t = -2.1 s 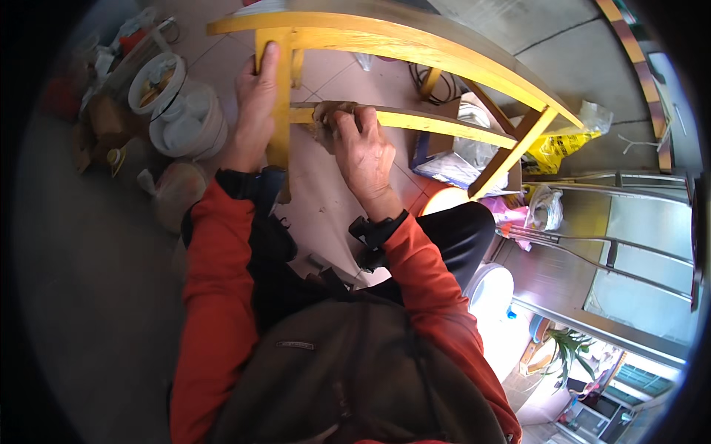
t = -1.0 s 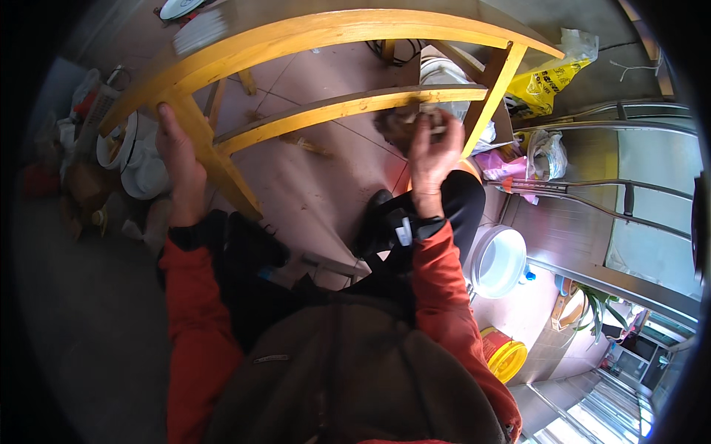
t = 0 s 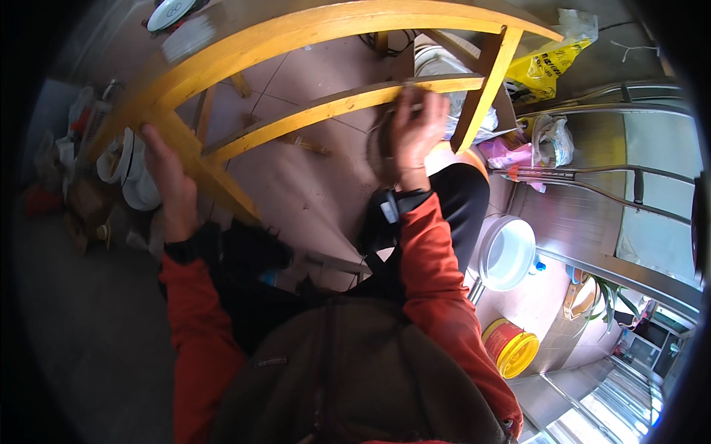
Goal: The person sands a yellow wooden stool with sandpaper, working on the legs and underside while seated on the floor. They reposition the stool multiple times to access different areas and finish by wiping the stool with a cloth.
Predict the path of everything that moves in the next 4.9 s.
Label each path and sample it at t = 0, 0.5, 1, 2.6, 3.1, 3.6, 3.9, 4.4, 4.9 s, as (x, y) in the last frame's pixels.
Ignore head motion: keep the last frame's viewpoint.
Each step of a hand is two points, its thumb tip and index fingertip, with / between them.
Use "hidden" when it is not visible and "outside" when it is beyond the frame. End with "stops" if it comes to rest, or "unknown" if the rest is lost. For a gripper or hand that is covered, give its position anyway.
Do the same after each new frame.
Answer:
yellow wooden stool: (309, 31) (307, 32) (302, 36) (298, 39) (284, 40) (280, 40) (276, 39) (290, 40) (297, 38)
brown cloth: (387, 133) (265, 177) (208, 170) (224, 154) (233, 175) (264, 175) (242, 163) (341, 136) (240, 171)
left hand: (144, 126)/(163, 116) (151, 120)/(171, 113) (156, 108)/(186, 95) (151, 116)/(178, 102) (154, 115)/(179, 104) (159, 113)/(180, 103) (160, 114)/(181, 103) (154, 117)/(178, 104) (153, 117)/(175, 107)
right hand: (405, 92)/(415, 93) (276, 149)/(274, 129) (214, 182)/(210, 173) (240, 172)/(225, 163) (234, 145)/(229, 135) (220, 138)/(220, 127) (230, 141)/(229, 134) (352, 110)/(343, 99) (257, 147)/(252, 135)

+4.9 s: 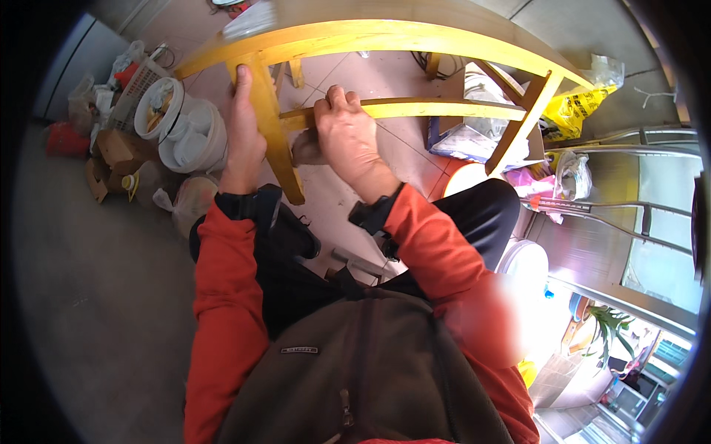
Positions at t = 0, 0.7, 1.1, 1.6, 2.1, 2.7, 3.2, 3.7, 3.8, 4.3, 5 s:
brown cloth: (308, 144) (506, 129) (474, 138) (491, 152) (505, 136) (432, 123) (396, 123) (350, 113) (308, 117) (291, 119) (285, 75)
left hand: (240, 68)/(258, 69) (234, 71)/(253, 70) (231, 70)/(249, 68) (224, 74)/(243, 73) (221, 74)/(239, 71) (223, 73)/(238, 70) (225, 72)/(243, 69) (235, 68)/(257, 68) (236, 67)/(258, 66) (244, 67)/(264, 67) (242, 66)/(259, 63)
right hand: (329, 126)/(327, 115) (518, 114)/(513, 104) (528, 129)/(518, 117) (514, 141)/(510, 133) (543, 127)/(530, 129) (444, 118)/(455, 121) (403, 113)/(411, 112) (346, 119)/(353, 111) (306, 123)/(308, 115) (290, 134)/(290, 127) (296, 102)/(295, 88)

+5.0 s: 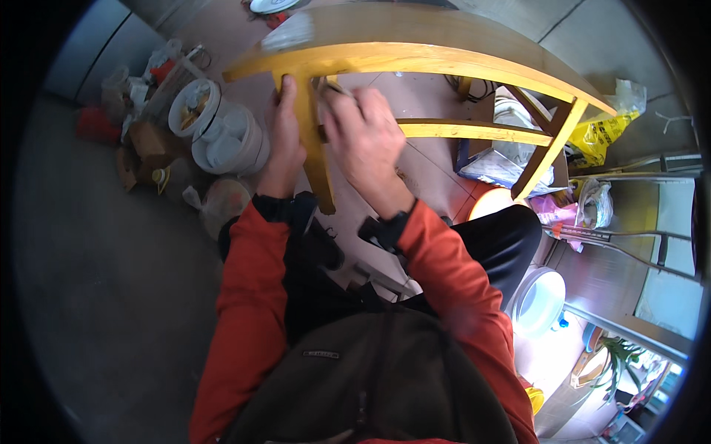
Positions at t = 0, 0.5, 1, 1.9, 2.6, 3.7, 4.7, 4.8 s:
yellow wooden stool: (428, 61) (428, 60) (425, 59) (425, 56) (444, 60) (429, 51) (483, 65) (480, 61)
brown cloth: (327, 91) (366, 75) (323, 83) (365, 110) (543, 134) (552, 108) (569, 100) (581, 103)
left hand: (284, 78)/(299, 75) (281, 79)/(298, 78) (280, 77)/(297, 74) (289, 78)/(301, 74) (262, 81)/(278, 80) (248, 83)/(267, 79) (399, 52)/(411, 21) (399, 49)/(404, 27)
right hand: (335, 118)/(336, 104) (359, 72)/(371, 67) (336, 71)/(346, 65) (377, 72)/(385, 67) (582, 119)/(580, 124) (553, 112)/(556, 112) (566, 98)/(577, 106) (573, 100)/(583, 110)

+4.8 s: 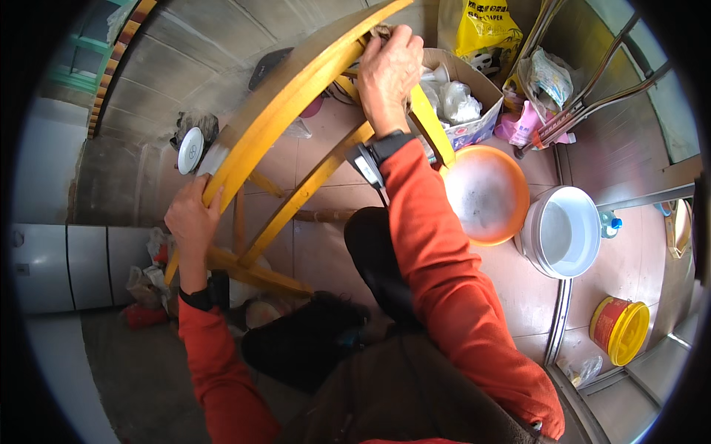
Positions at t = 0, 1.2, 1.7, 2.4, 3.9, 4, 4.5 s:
yellow wooden stool: (278, 120) (273, 124) (267, 129) (260, 143) (260, 143) (260, 141) (258, 150)
brown cloth: (380, 36) (431, 125) (387, 134) (359, 119) (302, 209) (298, 236) (323, 196)
right hand: (372, 42)/(389, 38) (430, 138)/(432, 114) (393, 130)/(387, 105) (376, 118)/(369, 111) (303, 212)/(309, 208) (300, 225)/(303, 219) (319, 193)/(327, 190)

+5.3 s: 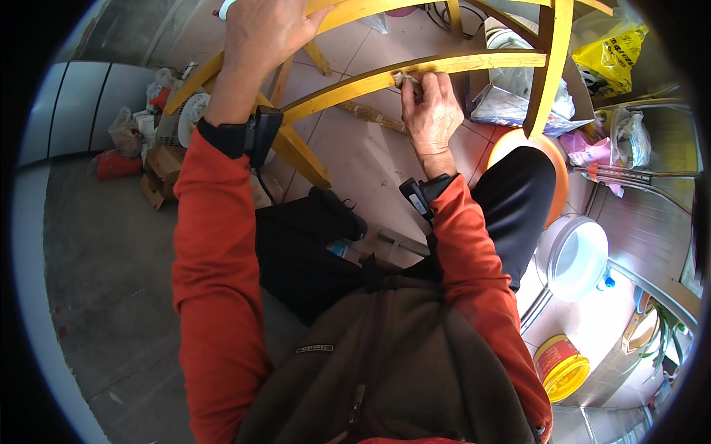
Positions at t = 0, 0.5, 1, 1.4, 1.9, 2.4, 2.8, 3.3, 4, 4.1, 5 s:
yellow wooden stool: (389, 11) (386, 18) (384, 20) (389, 11) outside outside outside (392, 28) (372, 81) stops
brown cloth: (407, 84) (409, 101) (400, 83) (408, 80) (552, 112) (490, 127) (508, 123) (523, 128) (332, 173) (342, 181) (348, 207)
left hand: (315, 8)/outside (321, 4)/outside (332, 0)/outside (327, 3)/outside (316, 4)/outside (310, 6)/outside (309, 5)/outside (311, 6)/outside outside outside outside
right hand: (407, 81)/(418, 82) (435, 77)/(443, 79) (409, 81)/(417, 77) (415, 80)/(422, 76) (549, 103)/(553, 110) (509, 123)/(505, 114) (520, 131)/(519, 120) (521, 135)/(522, 121) (334, 180)/(333, 170) (343, 185)/(343, 177) (354, 204)/(352, 202)

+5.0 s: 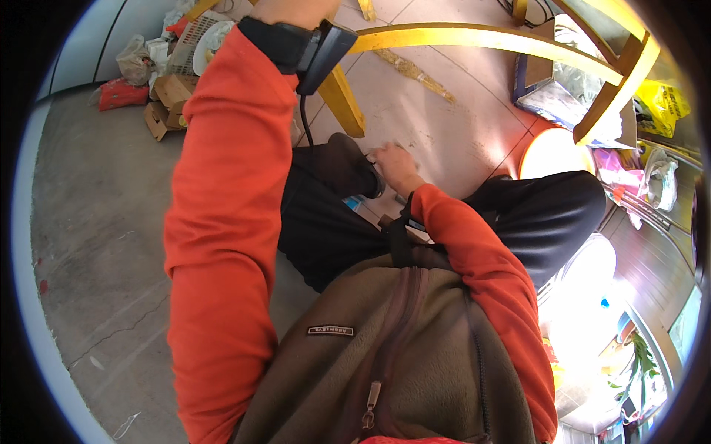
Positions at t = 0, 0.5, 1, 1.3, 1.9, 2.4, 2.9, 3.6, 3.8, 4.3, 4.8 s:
yellow wooden stool: (455, 33) (463, 34) (486, 15) (487, 15) outside outside outside outside outside (399, 6) outside
brown cloth: (374, 162) (385, 151) (569, 113) (573, 126) (589, 136) (506, 115) (484, 72) (479, 104) (495, 119) (465, 128) (480, 66)
left hand: outside outside outside outside outside outside outside (274, 23)/(283, 4) (290, 63)/(271, 37) (229, 105)/(250, 89) (222, 107)/(195, 85)
right hand: (381, 160)/(379, 157) (402, 146)/(414, 121) (573, 114)/(573, 99) (569, 133)/(570, 125) (565, 119)/(569, 109) (515, 97)/(514, 88) outside (514, 32)/(500, 27) (525, 43)/(512, 36) (477, 33)/(455, 31) outside

